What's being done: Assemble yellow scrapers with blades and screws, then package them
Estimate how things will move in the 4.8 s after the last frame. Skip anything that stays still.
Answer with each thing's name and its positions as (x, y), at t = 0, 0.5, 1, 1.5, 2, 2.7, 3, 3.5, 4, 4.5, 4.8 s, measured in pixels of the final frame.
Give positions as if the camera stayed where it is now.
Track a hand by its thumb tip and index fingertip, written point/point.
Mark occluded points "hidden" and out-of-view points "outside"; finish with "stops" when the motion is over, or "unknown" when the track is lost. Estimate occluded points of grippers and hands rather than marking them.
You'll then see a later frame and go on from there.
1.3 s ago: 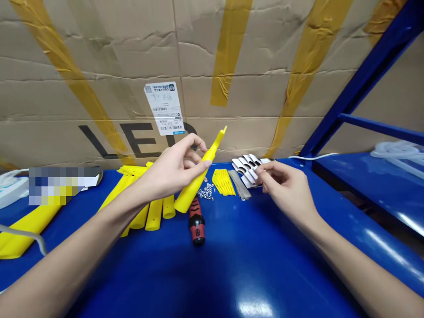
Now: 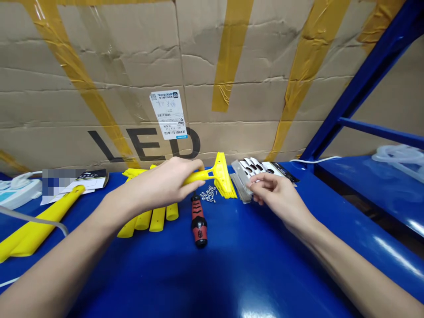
yellow scraper handle: (191, 178) (186, 181) (174, 183) stops
metal scraper blade: (242, 177) (228, 170) (211, 178) (212, 182) (210, 178) (214, 181) stops
small yellow clamp plate: hidden hidden hidden hidden hidden (234, 176) (235, 168) (227, 165) (214, 179) (211, 181) (209, 182)
left hand: (205, 181)/(202, 178) (201, 186)/(203, 179) (189, 188)/(188, 184) (188, 190)/(189, 187) (192, 185)/(192, 181) (195, 188)/(195, 185) (195, 188)/(194, 184) (193, 189)/(194, 185) (192, 189)/(194, 186) (195, 189)/(206, 174) (192, 188)/(205, 178)
right hand: (245, 185)/(249, 185) (221, 178)/(228, 172) (204, 179)/(206, 169) (208, 174)/(210, 168) (234, 182)/(230, 176) (235, 180)/(231, 166) (232, 168)/(241, 166) (227, 165)/(227, 155) (213, 180)/(219, 169) (210, 180)/(213, 169) (209, 177)/(212, 170)

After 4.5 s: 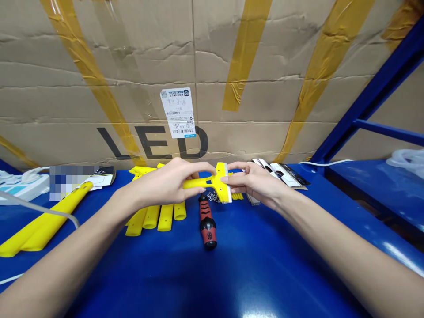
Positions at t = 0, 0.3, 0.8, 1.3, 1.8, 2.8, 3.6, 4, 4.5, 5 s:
yellow scraper handle: (187, 184) (186, 185) (170, 183) (170, 183) (171, 183) (178, 188) (174, 185) stops
metal scraper blade: (227, 183) (225, 183) (205, 186) (205, 186) (206, 185) (216, 196) (214, 191) (214, 191) (215, 191) (213, 186)
small yellow clamp plate: (221, 182) (219, 183) (199, 186) (200, 185) (201, 185) (210, 194) (206, 189) (206, 191) (208, 190) (207, 186)
left hand: (205, 190)/(215, 175) (201, 189)/(215, 179) (183, 187)/(195, 182) (184, 187)/(197, 182) (186, 187)/(198, 182) (192, 194)/(209, 191) (190, 190)/(204, 185) (192, 191)/(204, 185) (192, 191)/(203, 183) (191, 188)/(202, 182)
right hand: (220, 181)/(222, 170) (219, 178)/(221, 171) (227, 189)/(224, 190) (226, 186)/(223, 190) (225, 188)/(221, 191) (216, 180)/(220, 191) (222, 186)/(220, 191) (220, 188)/(212, 190) (224, 186)/(206, 177) (226, 179)/(214, 172)

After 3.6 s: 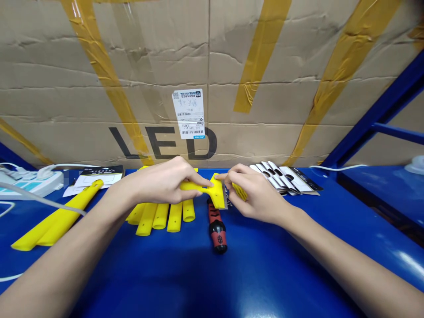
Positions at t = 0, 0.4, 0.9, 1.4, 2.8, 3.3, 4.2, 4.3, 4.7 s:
yellow scraper handle: (185, 186) (185, 186) (185, 186) (184, 184) (185, 187) (186, 185) (187, 182) (189, 181) (195, 186)
metal scraper blade: (225, 193) (225, 194) (226, 194) (224, 189) (220, 192) (221, 189) (227, 181) (230, 180) (235, 185)
small yellow clamp plate: (217, 192) (217, 193) (219, 193) (217, 188) (214, 192) (215, 189) (220, 180) (223, 180) (229, 184)
left hand: (201, 192)/(214, 187) (203, 193)/(214, 187) (203, 192)/(214, 185) (202, 190)/(212, 184) (198, 193)/(211, 188) (199, 191)/(211, 186) (204, 185)/(215, 178) (206, 186)/(219, 178) (205, 186)/(233, 185)
right hand: (233, 189)/(231, 194) (230, 191)/(222, 192) (235, 189)/(217, 179) (237, 182)/(225, 175) (235, 192)/(230, 194) (235, 188)/(234, 192) (228, 174)/(232, 171) (223, 177)/(226, 176) (226, 185)/(230, 182)

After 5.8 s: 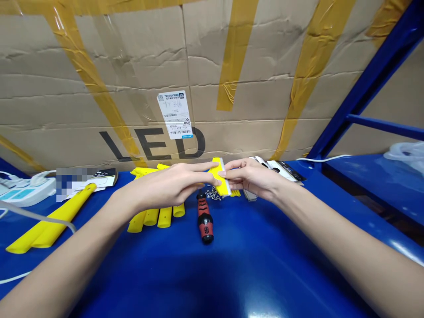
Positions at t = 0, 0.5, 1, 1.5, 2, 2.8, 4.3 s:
yellow scraper handle: (185, 182) (165, 196) (160, 202) (157, 206) (159, 209) (165, 207) (169, 212)
metal scraper blade: (225, 177) (212, 170) (199, 165) (187, 159) (194, 165) (192, 162) (198, 167)
small yellow clamp plate: (219, 177) (191, 158) (184, 164) (185, 166) (191, 171) (189, 168) (195, 173)
small silver screw: hidden hidden hidden (195, 175) (200, 181) (198, 175) (205, 181)
left hand: (204, 183)/(223, 185) (190, 171)/(190, 158) (178, 175)/(179, 162) (178, 179)/(180, 166) (181, 185)/(184, 173) (181, 180)/(183, 165) (189, 186)/(189, 170)
right hand: (214, 177)/(221, 176) (215, 180)/(210, 181) (210, 180)/(204, 187) (198, 175)/(196, 175) (198, 182)/(207, 168) (232, 191)/(229, 192) (215, 179)/(220, 176)

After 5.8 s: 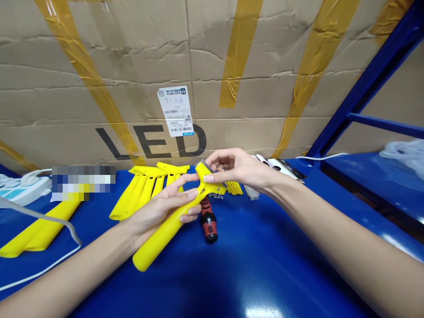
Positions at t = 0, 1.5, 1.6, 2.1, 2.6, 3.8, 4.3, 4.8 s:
yellow scraper handle: (174, 221) (169, 219) (168, 219) (162, 206) (162, 206) (168, 217) stops
metal scraper blade: (211, 171) (205, 171) (204, 171) (186, 160) (185, 159) (193, 166) (194, 167) (191, 163)
small yellow clamp plate: (209, 180) (202, 180) (201, 180) (183, 165) (183, 165) (190, 172) (190, 173) (187, 169)
small silver screw: (218, 189) (209, 188) (208, 188) (191, 171) (191, 171) (200, 178) (200, 179) (196, 176)
small silver screw: hidden (200, 178) (198, 177) (180, 163) (180, 162) (188, 170) (188, 171) (186, 168)
red and black screwdriver: (207, 212) (207, 212) (207, 212) (207, 212) (207, 212) (256, 181) (252, 182) (246, 178)
left hand: (201, 192)/(202, 177) (194, 192)/(195, 177) (193, 191)/(193, 177) (178, 177)/(177, 163) (178, 177)/(177, 163) (188, 185)/(183, 171) (189, 185)/(184, 172) (195, 183)/(182, 175)
right hand: (205, 183)/(205, 170) (205, 183)/(205, 173) (206, 179)/(207, 172) (224, 182)/(215, 183) (207, 181)/(209, 184) (256, 180)/(253, 176) (253, 184)/(249, 177) (260, 174)/(260, 170)

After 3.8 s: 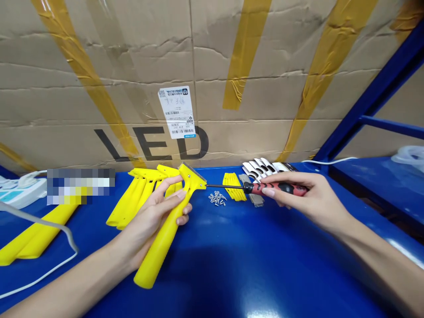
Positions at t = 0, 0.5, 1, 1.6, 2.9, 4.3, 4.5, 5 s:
yellow scraper handle: (167, 228) (166, 231) (166, 229) (178, 244) (181, 240) (180, 240) (178, 239) (177, 242)
metal scraper blade: (195, 172) (195, 174) (192, 170) (199, 177) (200, 183) (198, 180) stops
small yellow clamp plate: (191, 178) (191, 180) (188, 176) (195, 183) (197, 188) (194, 185) stops
small silver screw: (202, 185) (201, 186) (197, 184) (203, 190) (204, 194) (202, 192) stops
small silver screw: (189, 176) (189, 177) (187, 174) (194, 181) (196, 186) (194, 184) stops
red and black screwdriver: (261, 189) (258, 190) (251, 186) (255, 188) (249, 188) (251, 186) (250, 188) (252, 185)
left hand: (189, 193)/(184, 176) (190, 193)/(184, 178) (197, 191)/(182, 181) (206, 198)/(186, 186) (210, 201)/(188, 188) (205, 198)/(188, 189) stops
right hand: (263, 189)/(259, 183) (259, 194)/(255, 185) (267, 183)/(266, 178) (275, 172)/(271, 178) (272, 180)/(268, 178) (270, 182)/(269, 179) (267, 185)/(265, 177) (272, 177)/(269, 180)

